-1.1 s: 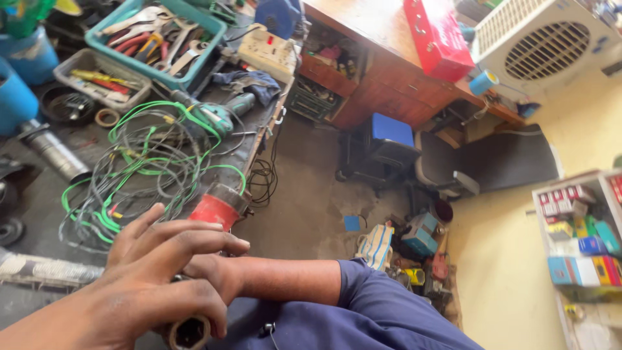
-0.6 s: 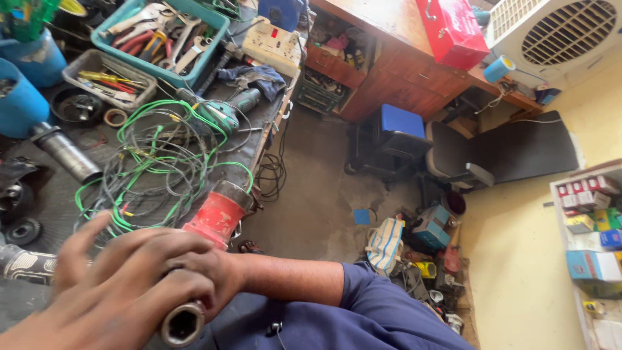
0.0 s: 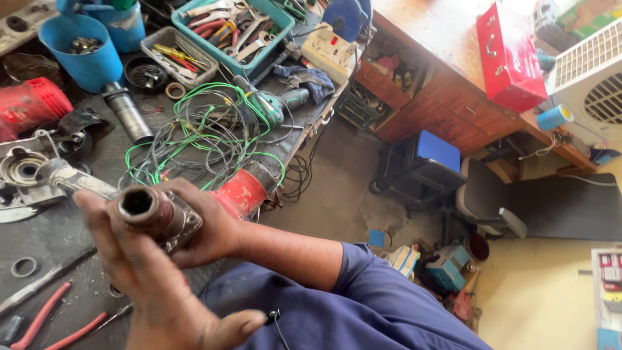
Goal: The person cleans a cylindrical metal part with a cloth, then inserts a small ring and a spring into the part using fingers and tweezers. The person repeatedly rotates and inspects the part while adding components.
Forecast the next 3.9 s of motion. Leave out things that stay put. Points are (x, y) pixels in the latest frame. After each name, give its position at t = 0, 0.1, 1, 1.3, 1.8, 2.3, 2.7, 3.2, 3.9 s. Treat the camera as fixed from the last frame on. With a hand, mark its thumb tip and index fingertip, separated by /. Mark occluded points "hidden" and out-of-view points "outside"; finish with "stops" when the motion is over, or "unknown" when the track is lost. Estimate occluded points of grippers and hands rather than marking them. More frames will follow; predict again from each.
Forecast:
cylindrical metal tool barrel with square flange: (160, 216) (162, 204) (206, 193) (212, 197) (238, 224) (155, 174) (138, 183) (127, 166) (148, 169)
left hand: (256, 309)/(135, 212) (259, 300)/(150, 219) (232, 301)/(121, 213) (225, 327)/(104, 232) outside/(147, 244) (188, 313)/(126, 215) (139, 251)/(66, 141) (83, 283)/outside (216, 267)/(68, 184)
right hand: (162, 260)/(156, 193) (158, 253)/(150, 191) (157, 261)/(157, 195) (157, 270)/(155, 202) (164, 262)/(164, 193) (133, 230)/(141, 158) (122, 233)/(114, 160) (126, 217)/(118, 162) (138, 180)/(98, 159)

